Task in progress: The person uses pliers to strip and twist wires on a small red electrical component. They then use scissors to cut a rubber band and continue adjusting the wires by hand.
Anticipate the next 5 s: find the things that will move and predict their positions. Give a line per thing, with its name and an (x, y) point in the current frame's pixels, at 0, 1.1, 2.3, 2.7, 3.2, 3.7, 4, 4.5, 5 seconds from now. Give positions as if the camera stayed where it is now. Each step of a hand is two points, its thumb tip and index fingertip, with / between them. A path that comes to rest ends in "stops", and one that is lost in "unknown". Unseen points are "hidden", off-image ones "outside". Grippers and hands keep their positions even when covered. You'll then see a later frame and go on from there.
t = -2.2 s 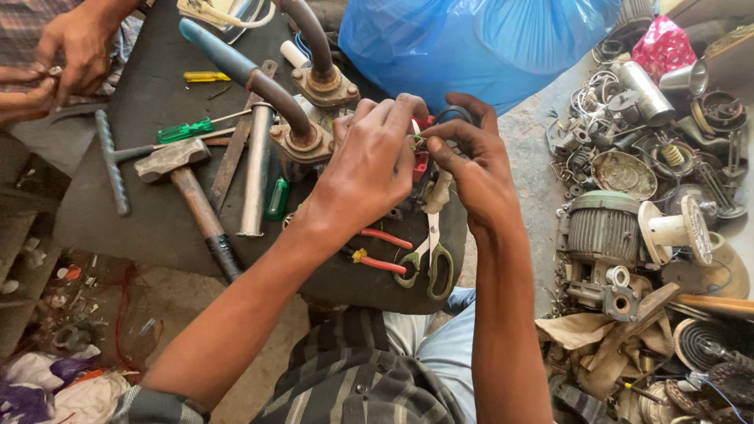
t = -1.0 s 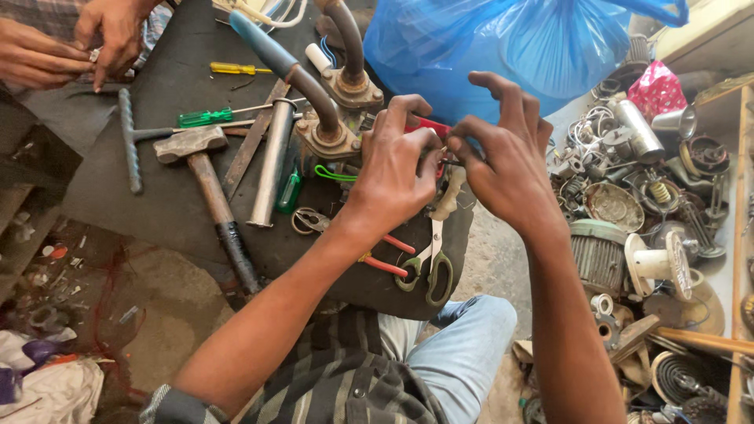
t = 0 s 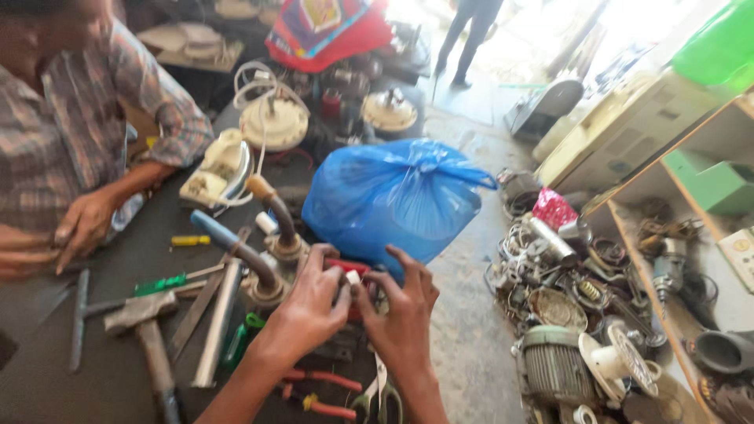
white cylindrical capacitor: (352, 278) (359, 278) (364, 274) (364, 270) (367, 269) (359, 274) (353, 276) (351, 273) (345, 275)
green wire: (256, 320) (294, 345) (308, 348) (315, 350) (320, 353) (302, 347) (292, 349) (275, 335) (260, 321)
looped black cable: hidden (389, 277) (395, 269) (395, 270) (397, 272) (402, 267) (396, 264) (389, 256) hidden
left hand: (350, 288)/(344, 266) (351, 281)/(345, 282) (356, 277)/(348, 275) (358, 278)/(354, 272) (360, 280)/(359, 271) (366, 279)/(363, 273) (360, 279)/(357, 272) (355, 280)/(357, 270) (353, 279)/(361, 267)
right hand: (358, 291)/(367, 277) (358, 293)/(370, 277) (364, 287)/(373, 281) (365, 286)/(371, 274) (364, 283)/(370, 276) (386, 293)/(389, 274) (377, 288)/(379, 273) (371, 284)/(378, 280) (369, 276)/(361, 259)

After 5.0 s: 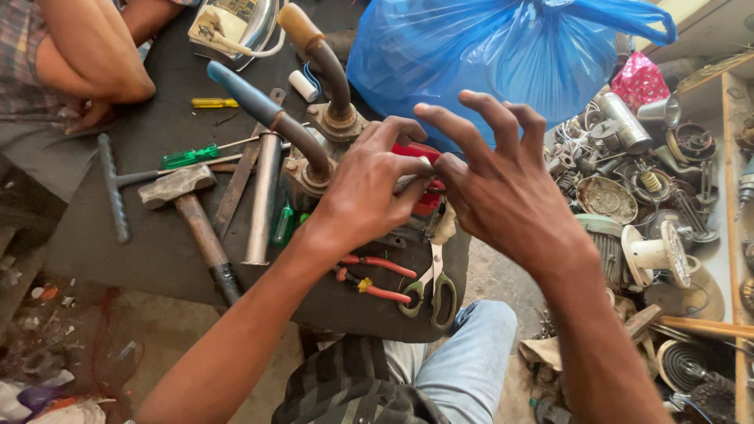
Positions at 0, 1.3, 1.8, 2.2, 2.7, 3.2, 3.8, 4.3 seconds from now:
roll of black electrical tape: hidden hidden hidden hidden (299, 260) (355, 289) (398, 298) (400, 311)
orange-handled pliers: (365, 274) (365, 274) (365, 274) (365, 274) (343, 271) (395, 288) stops
green wire: (304, 219) (299, 216) (302, 203) (356, 228) stops
looped black cable: hidden (452, 198) (445, 192) (472, 186) stops
left hand: (421, 182)/(433, 168) (418, 187)/(426, 178) (419, 189)/(429, 179) (405, 184)/(415, 168) (308, 293)/(298, 263) (346, 318)/(348, 298) (401, 309)/(379, 304) (405, 338)/(376, 332)
right hand: (444, 181)/(436, 158) (441, 169)/(443, 165) (440, 195)/(444, 175) (443, 208)/(449, 196) (368, 300)/(371, 261) (376, 308)/(374, 281) (421, 303)/(427, 303) (470, 310)/(466, 314)

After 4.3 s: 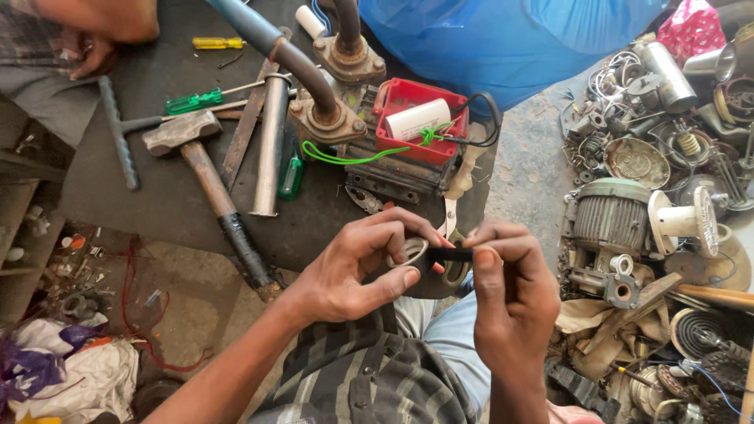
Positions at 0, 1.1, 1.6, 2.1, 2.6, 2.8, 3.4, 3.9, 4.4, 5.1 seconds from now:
roll of black electrical tape: (409, 253) (378, 267) (368, 252) (374, 272) (395, 286) (396, 281) (397, 285) (406, 326) (368, 263) (332, 202)
left hand: (414, 277)/(384, 271) (384, 297)/(378, 275) (378, 286)/(364, 259) (390, 306)/(399, 259) (409, 312)/(425, 272) (406, 307)/(420, 260) (401, 311)/(426, 274) (437, 370)/(429, 340) (367, 269)/(362, 236) (431, 239)/(432, 240)
right hand: (484, 251)/(480, 255) (408, 282)/(418, 216) (413, 271)/(418, 243) (407, 274)/(421, 267) (423, 275)/(432, 234) (420, 266)/(419, 222) (422, 298)/(425, 287) (459, 347)/(444, 328) (534, 344)/(535, 328) (425, 285)/(446, 238)

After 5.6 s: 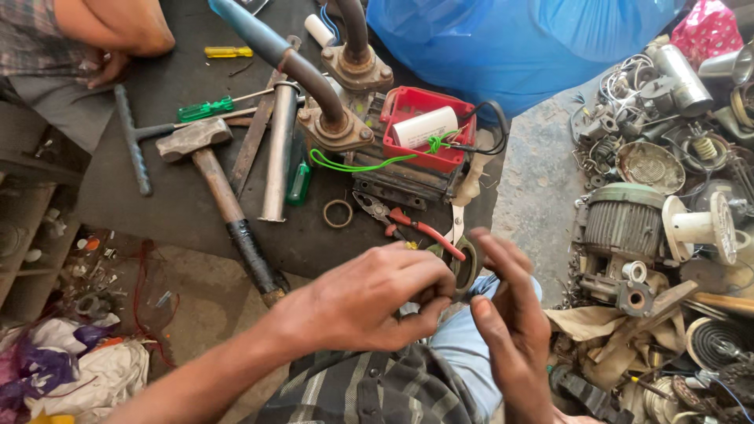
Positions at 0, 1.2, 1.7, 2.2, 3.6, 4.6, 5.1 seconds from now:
looped black cable: (498, 127) (483, 122) (483, 124) (487, 129) (482, 118) (487, 115) (490, 116)
left hand: (441, 312)/(439, 294) (442, 123)/(441, 99) (445, 127)/(448, 112) (453, 130)/(450, 114) (447, 123)/(438, 114) (442, 134)/(451, 111) (447, 119)/(446, 104)
right hand: (470, 303)/(475, 249) (458, 119)/(466, 114) (454, 130)/(460, 122) (461, 143)/(464, 121) (479, 128)/(500, 107) (473, 106)/(495, 86) (469, 117)/(493, 84)

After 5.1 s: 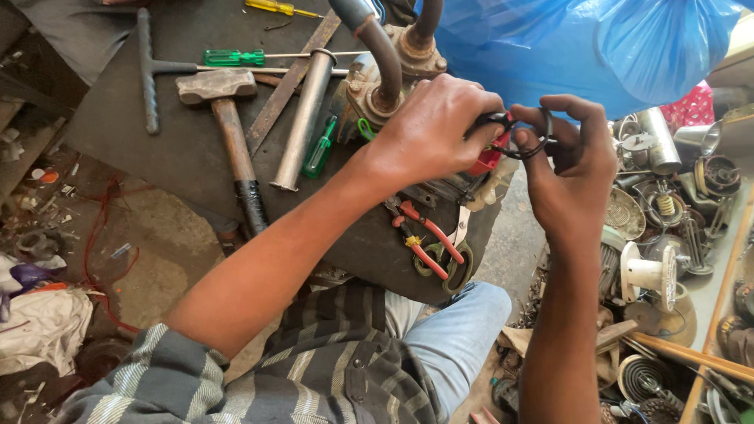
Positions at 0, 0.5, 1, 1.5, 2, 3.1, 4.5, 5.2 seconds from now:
looped black cable: (536, 134) (524, 138) (525, 131) (524, 129) (523, 132) (520, 141) (524, 129) (525, 132)
left hand: (497, 129)/(497, 113) (502, 121)/(495, 108) (499, 139)/(493, 126) (490, 134)/(499, 122) (489, 131)/(492, 119) (488, 149)/(498, 132) (494, 136)/(486, 120) (499, 139)/(493, 118)
right hand: (517, 131)/(550, 104) (510, 133)/(548, 127) (510, 125)/(549, 125) (517, 141)/(543, 138) (514, 136)/(522, 125) (512, 130)/(512, 147) (513, 129)/(518, 132) (507, 135)/(521, 121)

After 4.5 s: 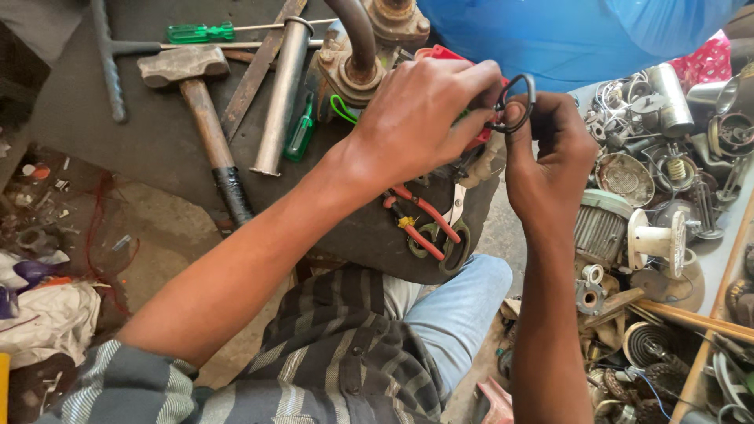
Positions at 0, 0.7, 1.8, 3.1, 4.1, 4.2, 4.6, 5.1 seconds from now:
left hand: (488, 113)/(478, 95) (494, 116)/(487, 92) (479, 108)/(497, 102) (483, 96)/(479, 84) (496, 66)/(489, 65) (480, 94)/(494, 61) (487, 86)/(499, 45) (487, 81)/(497, 46)
right hand: (510, 104)/(515, 106) (502, 111)/(518, 94) (497, 113)/(507, 131) (497, 108)/(514, 88) (497, 108)/(516, 98) (499, 108)/(518, 95) (487, 112)/(515, 95) (507, 110)/(497, 99)

